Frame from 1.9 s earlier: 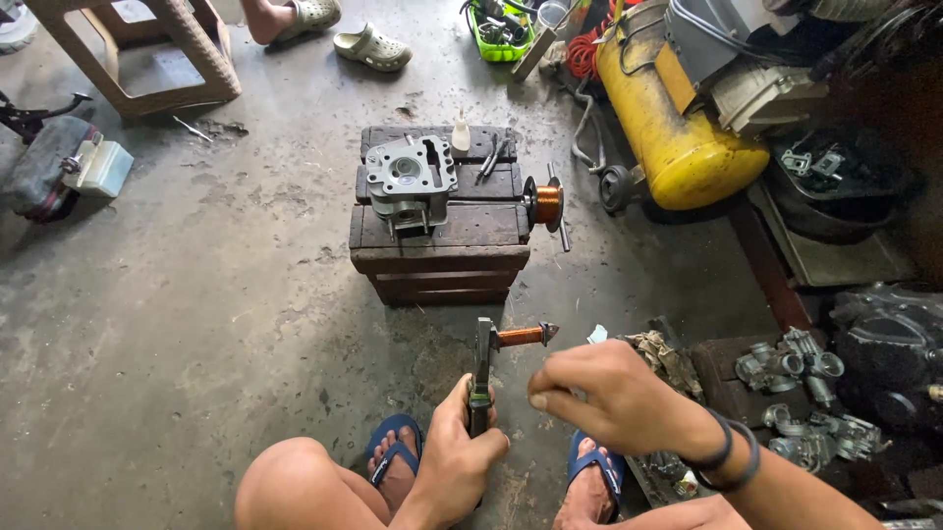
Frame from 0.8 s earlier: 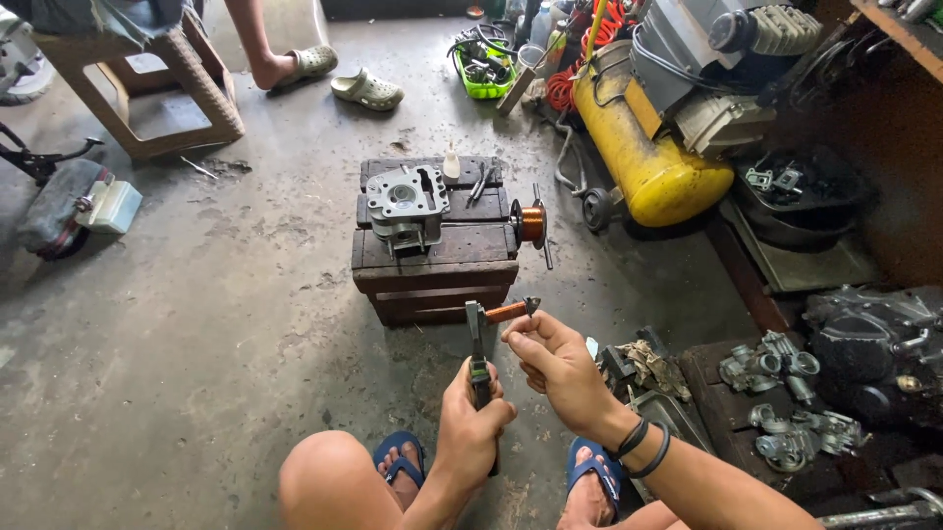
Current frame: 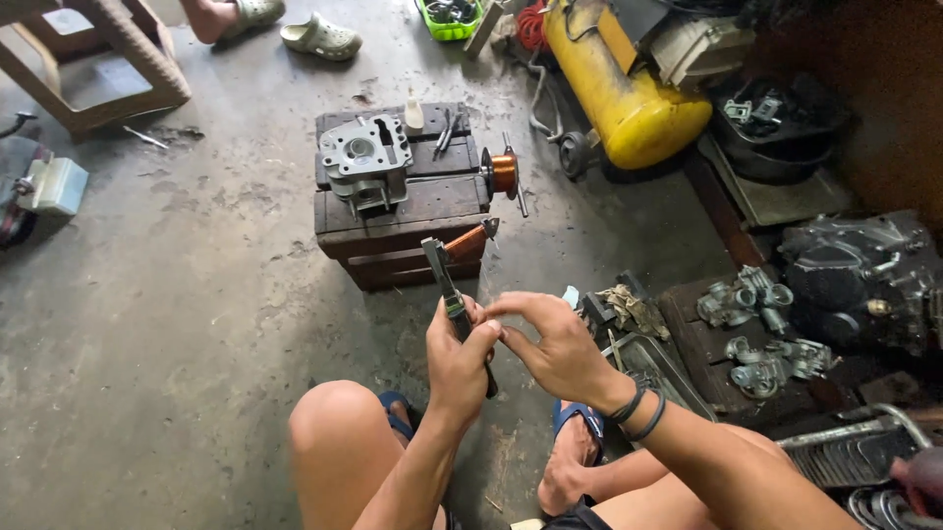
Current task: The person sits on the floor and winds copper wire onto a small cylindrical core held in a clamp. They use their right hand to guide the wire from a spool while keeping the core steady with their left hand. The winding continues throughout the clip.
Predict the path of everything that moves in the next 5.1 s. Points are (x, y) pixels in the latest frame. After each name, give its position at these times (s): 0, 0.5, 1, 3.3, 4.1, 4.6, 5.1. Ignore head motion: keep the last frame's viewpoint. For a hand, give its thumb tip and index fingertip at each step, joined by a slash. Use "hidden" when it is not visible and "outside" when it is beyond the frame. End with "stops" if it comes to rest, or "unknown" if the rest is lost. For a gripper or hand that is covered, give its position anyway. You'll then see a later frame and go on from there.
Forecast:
locking pliers with copper-wound core: (449, 289) (442, 279) (461, 289) (503, 260) (495, 224) (482, 212) (481, 194)
thin copper wire strand: (483, 315) hidden hidden hidden (512, 213) (511, 230) (516, 224)
left hand: (497, 320)/(477, 319) (481, 318)/(464, 318) (485, 334)/(471, 334) (523, 306)/(510, 297) (518, 281)/(508, 266) (508, 249)/(507, 240) (505, 214)/(495, 225)
right hand: (500, 328)/(492, 311) outside/(598, 509) (663, 462)/(650, 453) unknown

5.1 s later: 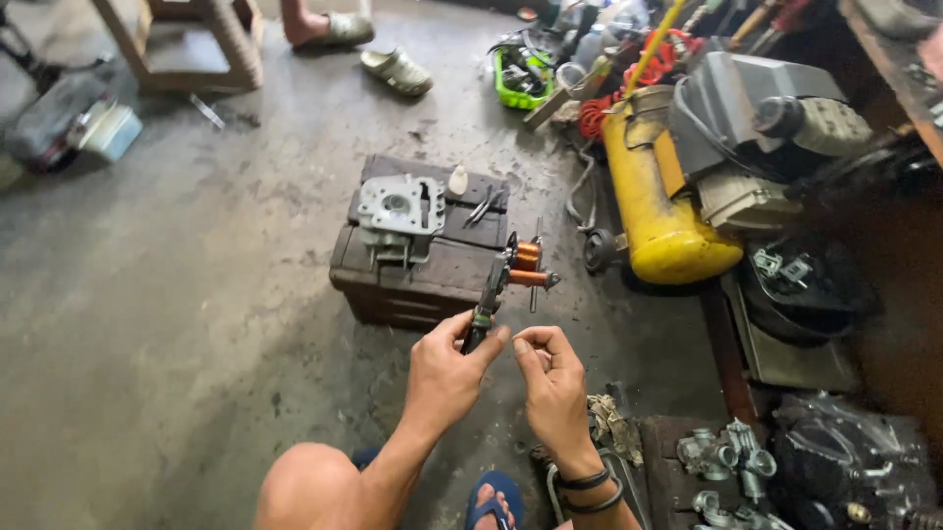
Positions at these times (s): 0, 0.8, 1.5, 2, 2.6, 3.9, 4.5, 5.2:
locking pliers with copper-wound core: (489, 299) (480, 308) (474, 350) (463, 338) (466, 350) (464, 343) (466, 348) (469, 355)
thin copper wire strand: (514, 337) (507, 362) (547, 324) (502, 355) (502, 338) (500, 375) (504, 366) (535, 306)
left hand: (505, 330)/(494, 330) (471, 355)/(475, 337) (469, 387)/(470, 379) (462, 384)/(468, 372) (462, 393)/(469, 380) (461, 387)/(466, 378) (462, 391)/(466, 378) (464, 396)/(467, 386)
right hand: (521, 341)/(515, 350) (510, 369)/(510, 368) (549, 328)/(551, 331) (503, 358)/(507, 365) (527, 359)/(504, 346) (501, 377)/(505, 377) (503, 373)/(507, 370) (533, 318)/(534, 320)

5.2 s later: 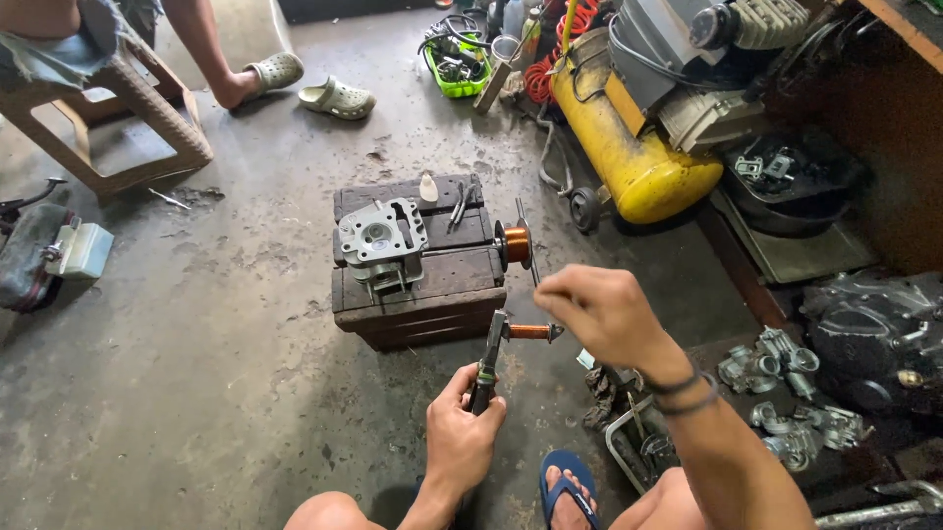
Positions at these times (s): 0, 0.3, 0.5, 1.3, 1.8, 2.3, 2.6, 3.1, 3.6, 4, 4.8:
thin copper wire strand: (536, 294) (519, 369) (534, 310) (519, 344) (517, 328) (519, 311) (530, 334) (529, 355) (520, 364) (520, 339) (533, 317)
right hand: (538, 307)/(540, 308) (520, 370)/(524, 370) (535, 324)/(535, 322) (526, 351)/(518, 348) (548, 339)/(521, 332) (522, 318)/(517, 315) (529, 337)/(532, 340) (531, 357)/(534, 357) (523, 365)/(527, 364) (535, 345)/(523, 342) (535, 326)/(539, 325)

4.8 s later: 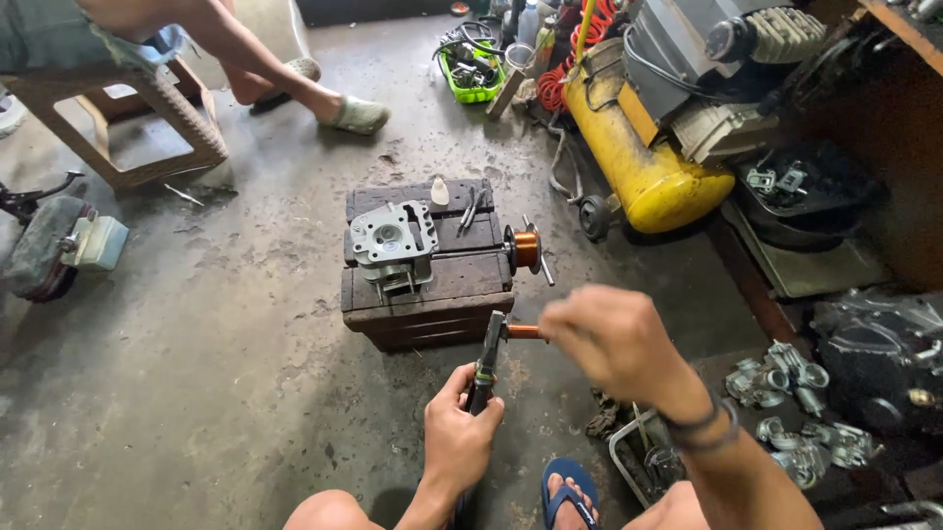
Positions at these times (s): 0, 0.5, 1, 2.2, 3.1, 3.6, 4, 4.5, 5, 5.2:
thin copper wire strand: (541, 322) (544, 327) (530, 369) (545, 301) (534, 370) (536, 377) (527, 367) (523, 353) (527, 325) (532, 369)
right hand: (543, 331)/(546, 331) (545, 339)/(546, 337) (533, 369)/(535, 366) (546, 316)/(546, 317) (534, 371)/(537, 369) (536, 378)/(541, 377) (529, 367)/(536, 372) (525, 357)/(541, 364) (546, 339)/(527, 340) (533, 370)/(535, 369)

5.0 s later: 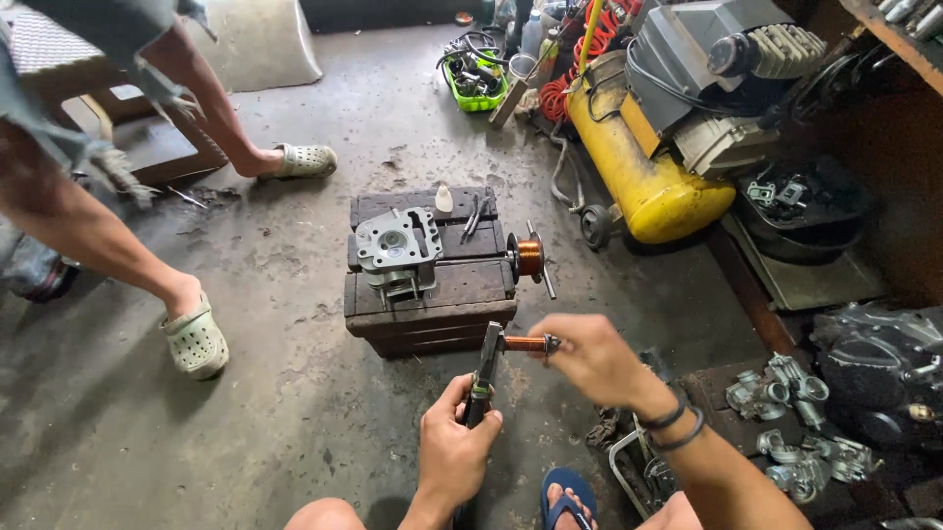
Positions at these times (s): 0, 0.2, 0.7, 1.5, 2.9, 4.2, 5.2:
thin copper wire strand: (532, 333) (537, 377) (530, 384) (542, 309) (524, 355) (541, 362) (533, 377)
right hand: (550, 347)/(532, 347) (538, 378)/(540, 378) (531, 381)/(536, 385) (544, 322)/(545, 326) (532, 364)/(526, 362) (542, 367)/(546, 368) (536, 376)/(539, 378)

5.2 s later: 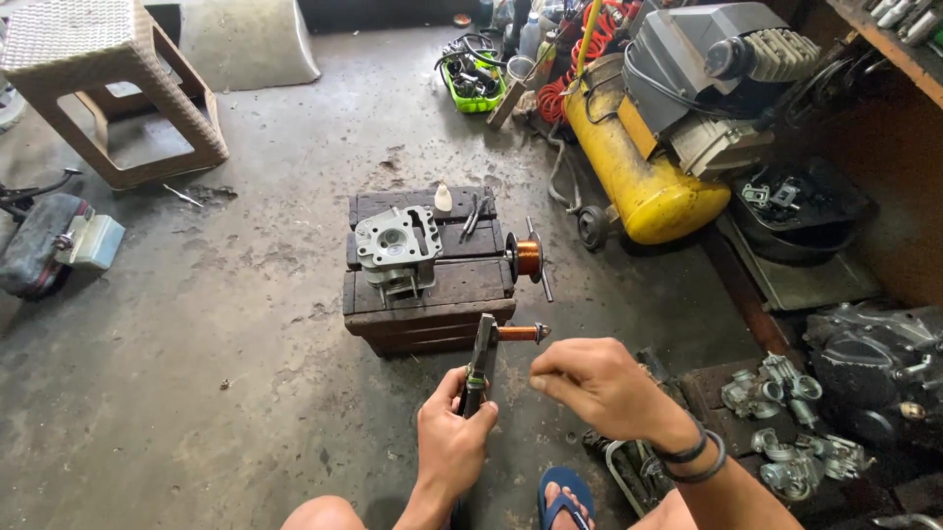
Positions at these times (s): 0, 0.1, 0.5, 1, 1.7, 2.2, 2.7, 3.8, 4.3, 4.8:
thin copper wire strand: (532, 375) (540, 344) (526, 368) (531, 325) (541, 375) (538, 379) (537, 380) (549, 368) (548, 376) (539, 383)
right hand: (534, 374)/(537, 376) (542, 352)/(544, 353) (527, 367)/(529, 373) (538, 336)/(532, 341) (542, 380)/(547, 381) (542, 380)/(545, 381) (538, 380)/(541, 379) (553, 372)/(554, 373) (551, 379)/(556, 379) (539, 384)/(544, 386)

